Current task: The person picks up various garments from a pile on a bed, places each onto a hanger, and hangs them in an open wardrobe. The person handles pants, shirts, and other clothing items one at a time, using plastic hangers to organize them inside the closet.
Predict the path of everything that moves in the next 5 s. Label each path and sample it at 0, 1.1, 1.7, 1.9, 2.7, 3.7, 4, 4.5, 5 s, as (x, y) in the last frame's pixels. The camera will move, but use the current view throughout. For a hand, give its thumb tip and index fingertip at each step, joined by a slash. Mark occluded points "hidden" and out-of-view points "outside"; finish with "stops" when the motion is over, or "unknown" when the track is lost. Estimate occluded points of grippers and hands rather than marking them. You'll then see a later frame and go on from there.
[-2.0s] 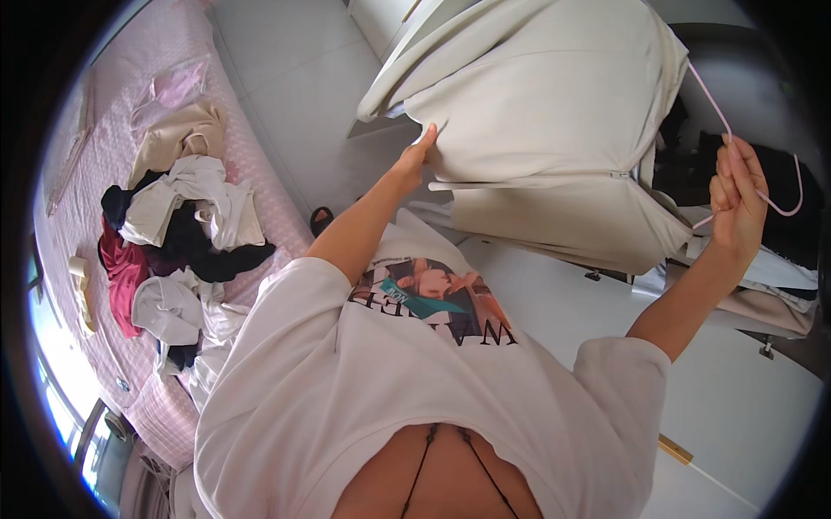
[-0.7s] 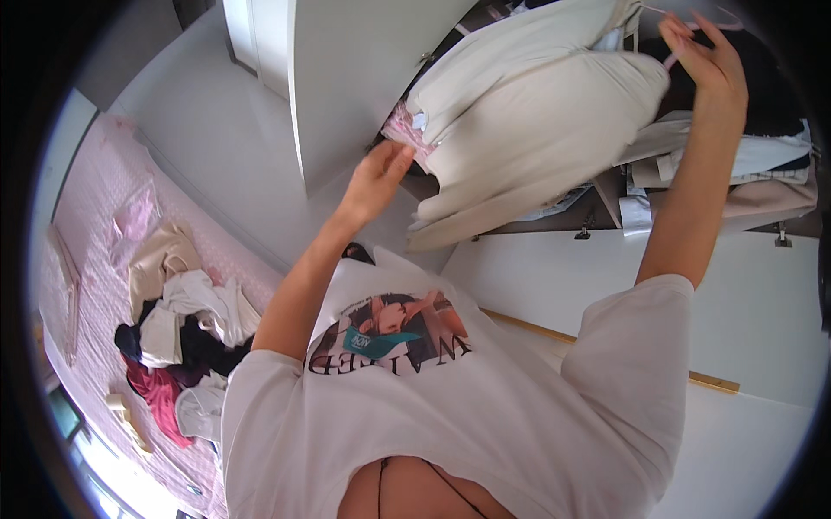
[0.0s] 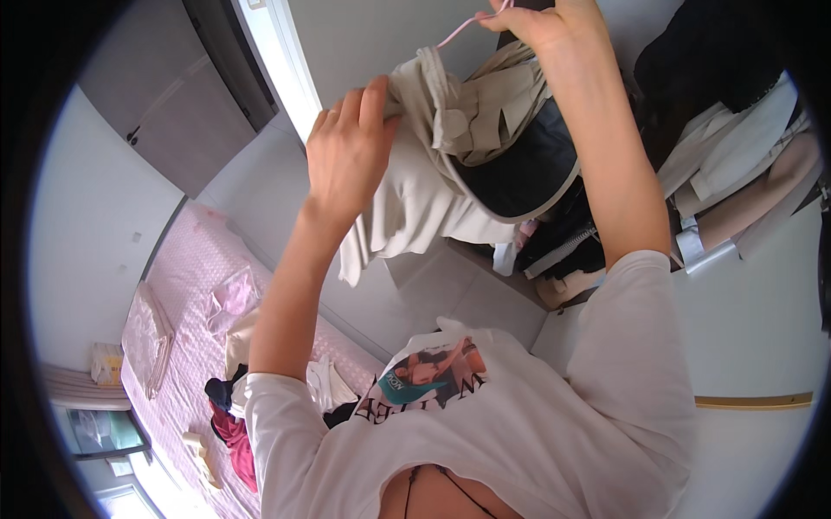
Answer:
light khaki trousers: (441, 162) (497, 48) (629, 21) (635, 23) (662, 58) (726, 107) (717, 95) (685, 73) (679, 78)
left hand: (382, 114)/(382, 87) outside unknown

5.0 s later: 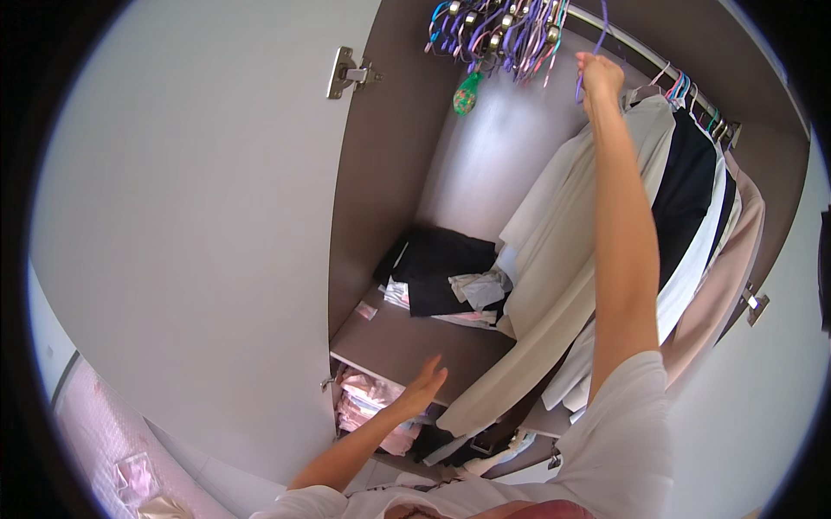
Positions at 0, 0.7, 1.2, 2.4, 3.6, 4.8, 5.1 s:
purple hanger: (591, 52) (437, 342) (312, 500) hidden hidden outside outside
left hand: (443, 371)/(437, 356) (372, 449)/(365, 431) (314, 504)/(305, 482) unknown
right hand: (575, 57)/(572, 55) (459, 411)/(448, 398) (354, 506)/(347, 506) unknown

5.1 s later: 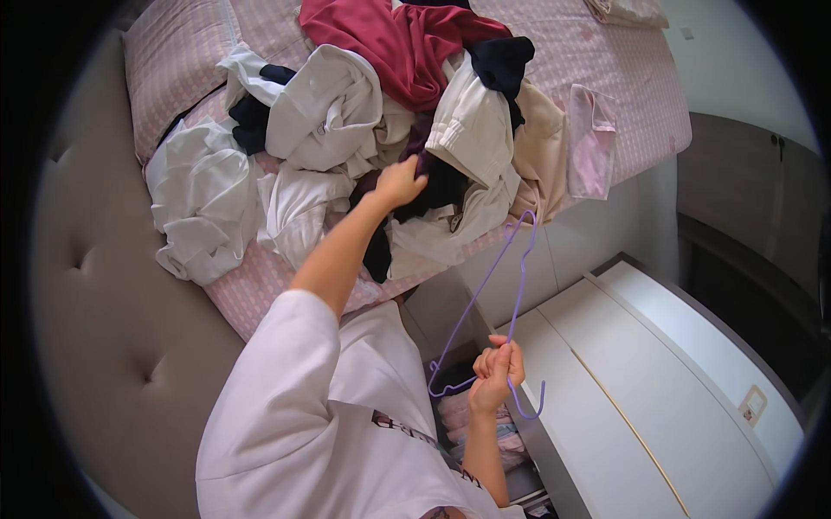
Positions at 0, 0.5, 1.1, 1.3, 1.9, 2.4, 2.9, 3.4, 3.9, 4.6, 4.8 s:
purple hanger: (493, 322) (495, 317) (493, 327) (489, 322) (482, 300) (463, 267) (480, 262) (541, 226) (526, 179) stops
dark purple garment: (413, 143) (384, 168) (426, 35) (427, 53) (440, 115) stops
small black garment: (428, 195) (405, 223) (423, 130) (421, 165) (392, 156) stops
black trousers: outside outside outside outside outside outside outside outside outside (400, 45) (403, 43)
white shirt: (325, 110) (325, 110) (325, 110) (325, 110) (319, 122) (330, 208) (321, 199) stops
plain navy garment: (253, 119) (253, 119) (253, 119) (253, 119) (257, 122) (307, 171) (296, 173) stops
red garment: (400, 45) (400, 45) (400, 45) (400, 45) (400, 45) (400, 45) (370, 27) (540, 72) (552, 77) stops
cream shorts: (474, 130) (474, 130) (474, 130) (474, 130) hidden hidden hidden (458, 52) (516, 116) stops
cream elastic-waist trousers: hidden hidden hidden hidden (353, 187) (353, 187) (353, 187) (353, 187) (358, 56) (304, 74) (304, 74)
navy lettered shirt: (501, 65) (501, 65) (501, 65) (501, 65) (501, 65) (501, 65) (501, 65) (501, 65) (501, 65) (501, 65) (409, 69)
left hand: (424, 177)/(413, 166) (351, 206)/(341, 199) outside (467, 115)/(459, 94) (338, 150)/(331, 126) (330, 284)/(334, 259) (411, 56)/(365, 59) (547, 147)/(550, 130) (353, 70)/(361, 55) (393, 54)/(347, 59) (389, 31)/(374, 54)
right hand: (509, 344)/(493, 340) (509, 340)/(493, 336) (507, 348)/(491, 345) (506, 340)/(490, 338) (506, 320)/(489, 319) (486, 280)/(469, 282) (498, 276)/(482, 276) (554, 220)/(548, 213) (522, 171)/(527, 166) (522, 175)/(526, 170) (523, 179)/(525, 172)

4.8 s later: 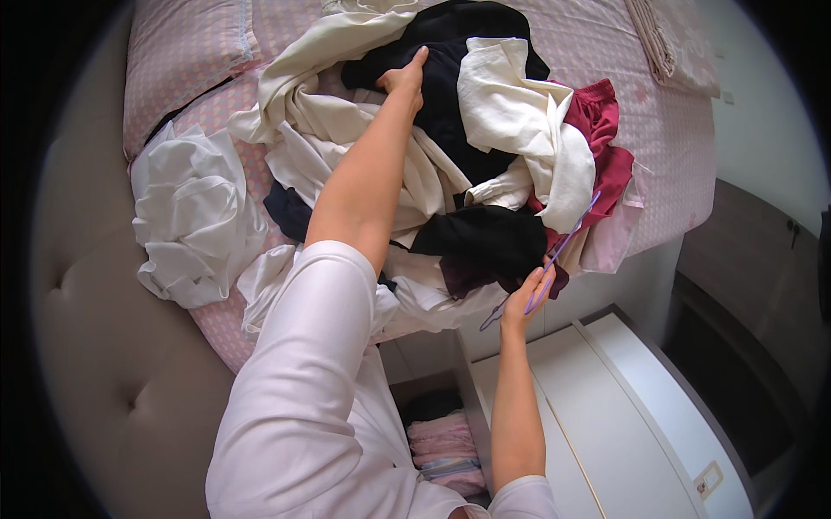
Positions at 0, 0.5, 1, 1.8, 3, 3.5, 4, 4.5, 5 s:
purple hanger: (548, 266) (554, 321) (530, 296) (571, 344) (469, 400) (466, 395) (482, 390) (493, 386) (495, 404)
beige trousers: (571, 253) (571, 253) (571, 253) (571, 253) (571, 253) (571, 253) (571, 253) (571, 253) (557, 268)
dark purple garment: (467, 278) (467, 278) (467, 278) (467, 278) (467, 278) (467, 278) (467, 278) (467, 278) (519, 250)
black trousers: (448, 71) (515, 177) (495, 196) (526, 221) (387, 215) (374, 223) (384, 201) (410, 105) (410, 105)
navy lettered shirt: (448, 110) (441, 218) (435, 249) (474, 244) (538, 336) stops
left hand: (434, 50)/(409, 72) (489, 313)/(500, 298) (456, 357)/(463, 355) (470, 268)/(464, 250) (315, 343)/(322, 326) (425, 266)/(407, 223) (407, 73)/(391, 75) (502, 302)/(522, 296) (521, 294)/(520, 278)
right hand: (543, 269)/(547, 257) (569, 309)/(558, 291) (497, 311)/(516, 306) (566, 348)/(566, 345) (455, 423)/(453, 428) (457, 417)/(454, 423) (473, 411)/(468, 415) (503, 415)/(495, 420) (495, 431)/(484, 436)

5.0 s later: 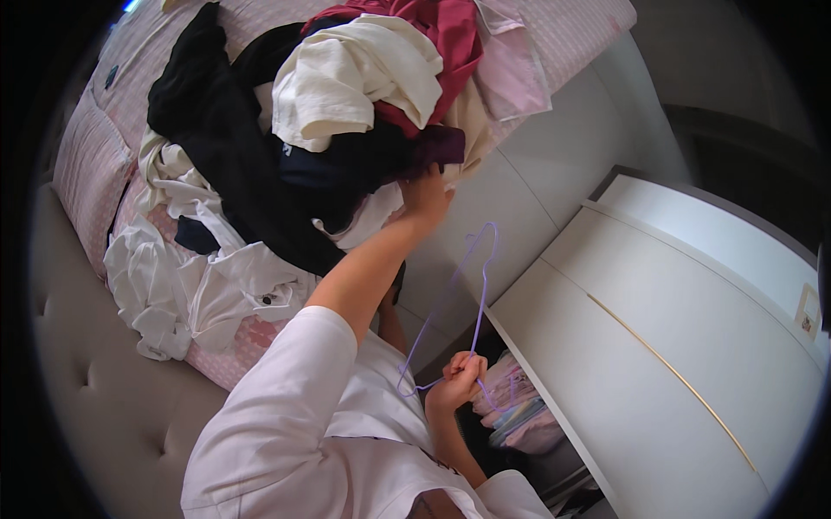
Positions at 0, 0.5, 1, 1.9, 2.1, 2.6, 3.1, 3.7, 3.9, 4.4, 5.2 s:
purple hanger: (461, 322) (495, 308) (610, 236) (401, 244) (429, 242) (483, 373) (474, 508) (579, 490) (573, 478) outside outside
beige trousers: (467, 136) (383, 178) outside outside outside outside outside outside outside outside outside
dark purple garment: (435, 149) (198, 130) stops
left hand: (447, 186)/(435, 171) (314, 159)/(330, 158) unknown
right hand: (477, 356)/(467, 367) (486, 304)/(489, 305) (381, 414)/(453, 339) (358, 304)/(350, 285) (426, 317)/(422, 295) (454, 410)/(457, 396) outside (531, 506)/(553, 484) (532, 489)/(541, 478) outside outside

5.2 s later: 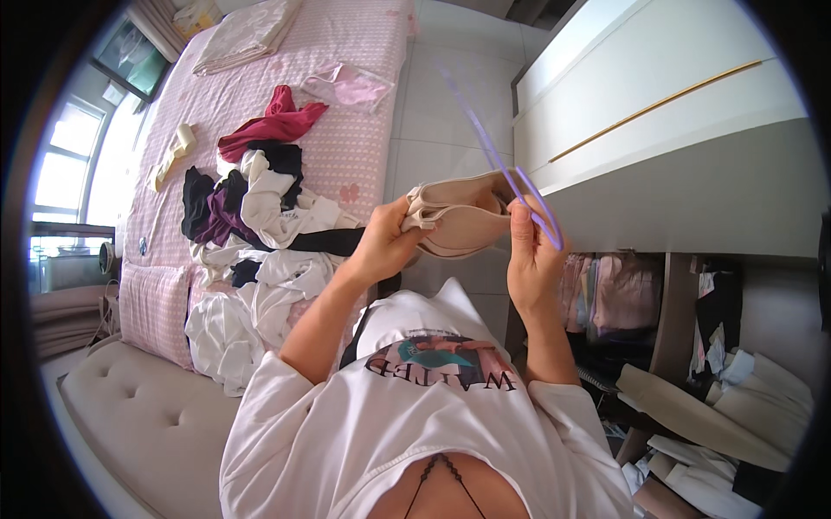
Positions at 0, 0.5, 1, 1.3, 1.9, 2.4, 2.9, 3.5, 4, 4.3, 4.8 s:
purple hanger: (506, 175) (414, 258) (398, 266) (399, 249) (446, 235) (439, 219) (430, 222) (416, 205) (426, 223) (434, 182) (392, 174)
beige trousers: (461, 218) (464, 245) (456, 240) (471, 229) (501, 248) (497, 263) (485, 259) (477, 278) (518, 239) (546, 172) (538, 124)
left hand: (432, 224)/(434, 213) (431, 208)/(447, 195) (450, 217)/(458, 199) (463, 217)/(458, 151) (440, 266)/(452, 263) (439, 265)/(422, 250) (430, 260)/(413, 246) (390, 279)/(384, 257) (420, 224)/(423, 220) (404, 213)/(405, 196) (401, 193)/(390, 180)
right hand: (503, 214)/(510, 212) (441, 317)/(437, 290) (465, 251)/(480, 231) (489, 239)/(490, 220) (518, 244)/(510, 223) (510, 271)/(511, 253) (489, 270)/(496, 246) (486, 318)/(504, 277) (543, 208)/(535, 197) (579, 157)/(600, 113) (604, 93)/(608, 57)

